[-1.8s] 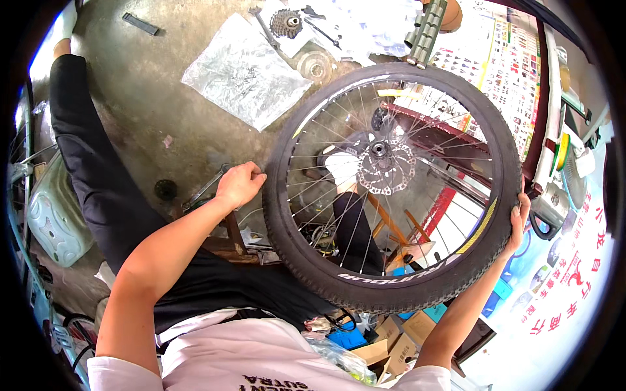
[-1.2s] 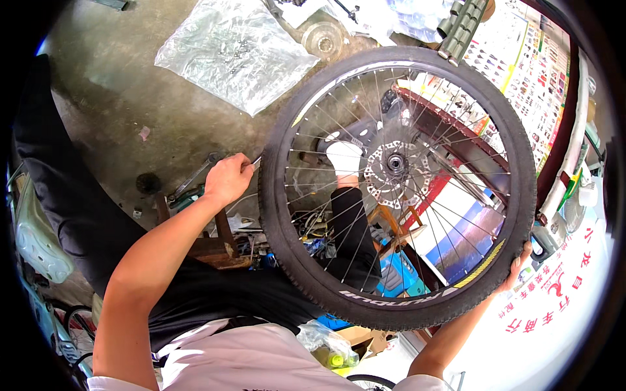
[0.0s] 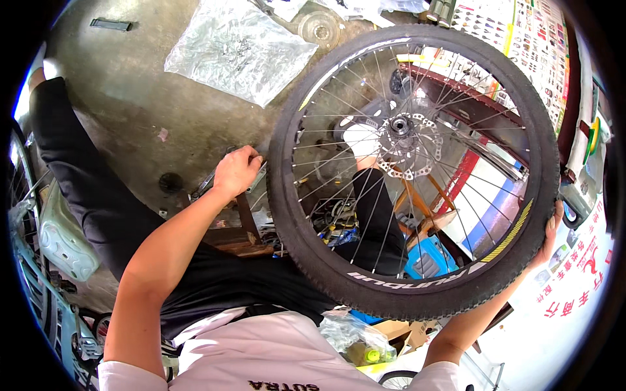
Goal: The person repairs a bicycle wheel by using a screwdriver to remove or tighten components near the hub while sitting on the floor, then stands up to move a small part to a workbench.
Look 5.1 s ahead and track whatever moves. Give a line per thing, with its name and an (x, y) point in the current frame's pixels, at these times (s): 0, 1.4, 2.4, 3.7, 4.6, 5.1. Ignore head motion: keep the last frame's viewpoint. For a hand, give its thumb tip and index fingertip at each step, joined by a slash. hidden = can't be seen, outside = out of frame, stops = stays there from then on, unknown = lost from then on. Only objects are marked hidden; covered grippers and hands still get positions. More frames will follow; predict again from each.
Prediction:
bicycle wheel with knobby tire and disc rotor: (411, 168) (407, 150) (405, 156) (396, 131) (469, 159) (475, 168)
cigarette: hidden hidden hidden hidden (459, 135) (449, 111)
left hand: (258, 158)/(253, 158) (278, 162)/(267, 167) (238, 153)/(229, 149) (280, 313)/(279, 312) unknown
right hand: (553, 223)/(556, 198) (538, 258)/(549, 237) (532, 178)/(531, 157) (544, 138)/(542, 119) (481, 135)/(469, 121) (460, 123)/(455, 116)

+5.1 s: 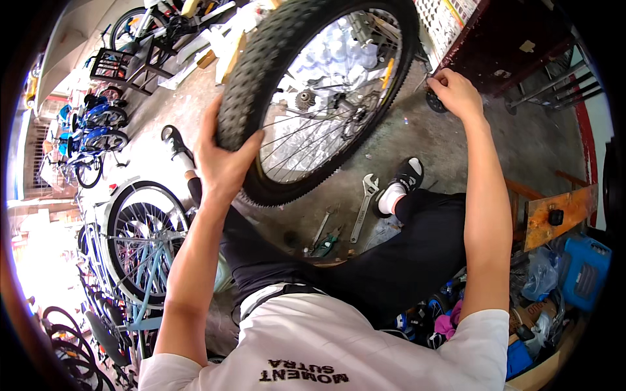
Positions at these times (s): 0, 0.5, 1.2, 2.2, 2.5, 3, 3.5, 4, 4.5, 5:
bicycle wheel with knobby tire and disc rotor: (321, 98) (189, 111) (189, 114) (189, 120) (180, 127) (188, 116) (186, 118) (189, 120) (188, 115) (176, 162)
clear plastic bag: (301, 145) (301, 145) (301, 145) (301, 145) (301, 145) (310, 142) (336, 117) (346, 110) stops
clear plastic spoke protector disc: (348, 110) (348, 110) (348, 110) (362, 113) (376, 108) (378, 110) hidden hidden hidden hidden
cigarette: (422, 83) hidden hidden hidden hidden hidden hidden hidden (381, 65) (349, 88)
left hand: (260, 132)/(224, 97) (95, 155)/(74, 127) (154, 109)/(128, 97) (101, 134)/(97, 113) (86, 138)/(82, 121) (107, 123)/(105, 105) (103, 122)/(101, 107) (116, 118)/(112, 121) (177, 129)/(141, 131) (179, 162)/(144, 169)
right hand: (432, 82)/(438, 82) (418, 79)/(427, 78) (405, 90)/(413, 87) (367, 129)/(366, 116) (375, 118)/(380, 109) (339, 131)/(340, 130) (358, 97)/(359, 94) (374, 75)/(375, 61) (375, 73)/(366, 57) (284, 156)/(287, 141)

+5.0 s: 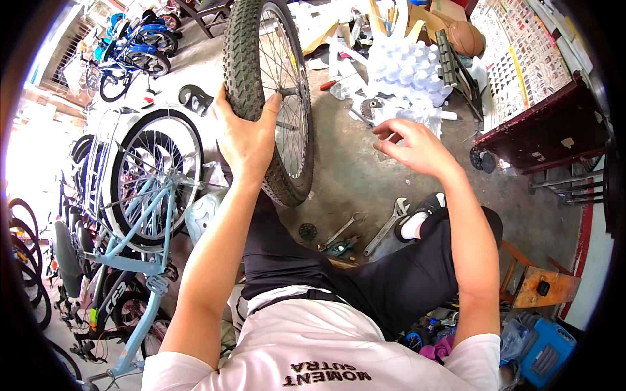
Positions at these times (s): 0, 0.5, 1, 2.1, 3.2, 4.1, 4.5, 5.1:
bicycle wheel with knobby tire and disc rotor: (271, 98) (265, 107) (276, 106) (383, 106) (368, 134) (348, 158) stops
cigarette: (447, 117) (415, 125) (397, 112) hidden hidden hidden hidden hidden
left hand: (277, 98)/(225, 87) (269, 115)/(218, 105) (299, 128)/(242, 111) (364, 180)/(351, 166) (341, 163)/(334, 177) (333, 187)/(325, 194) stops
right hand: (380, 145)/(381, 134) (399, 128)/(400, 121) (390, 122)/(389, 103) (452, 117)/(468, 98) (437, 172)/(454, 154) (422, 167)/(426, 149) stops

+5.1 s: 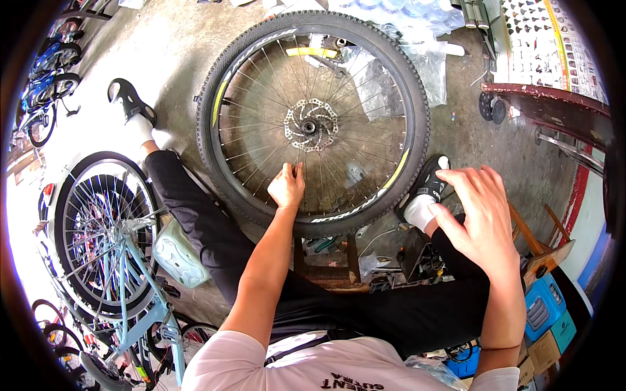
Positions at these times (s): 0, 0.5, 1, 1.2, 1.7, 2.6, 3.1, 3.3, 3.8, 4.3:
bicycle wheel with knobby tire and disc rotor: (312, 124) (310, 121) (310, 123) (327, 129) stops
left hand: (299, 164)/(291, 173) (300, 163)/(292, 172) (302, 165)/(291, 168) (302, 167)/(286, 159) (322, 204)/(313, 193) (318, 190)/(309, 177) (350, 94)/(342, 75) (440, 106)/(432, 86) (555, 253)/(554, 240) unknown
right hand: (439, 206)/(449, 176) (437, 206)/(448, 176) (439, 207)/(448, 178) (441, 214)/(452, 183) (413, 247)/(425, 219) (377, 381)/(385, 372) (388, 212)/(384, 194) (404, 171)/(397, 154) (502, 229)/(499, 222) (526, 291)/(517, 286)

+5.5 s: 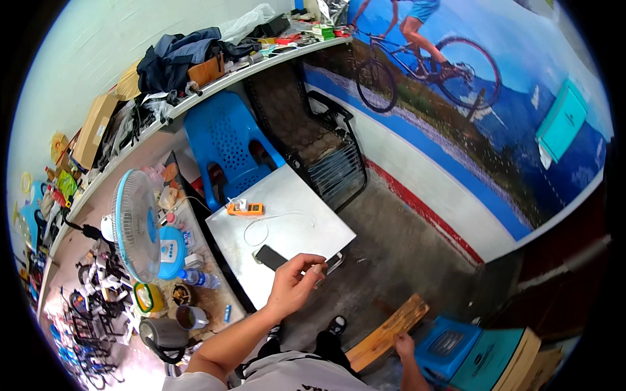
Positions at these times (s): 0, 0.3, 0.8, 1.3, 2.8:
cigarette: (322, 273) (348, 227) (361, 157) hidden hidden
left hand: (312, 269)/(316, 262) (348, 227)/(350, 223) (358, 156)/(359, 155) (366, 118)/(364, 116) (315, 54)/(316, 56)
right hand: (389, 338)/(392, 335) (390, 260)/(390, 257) (402, 212)/(400, 211) (391, 150)/(389, 150) (321, 42)/(322, 30)

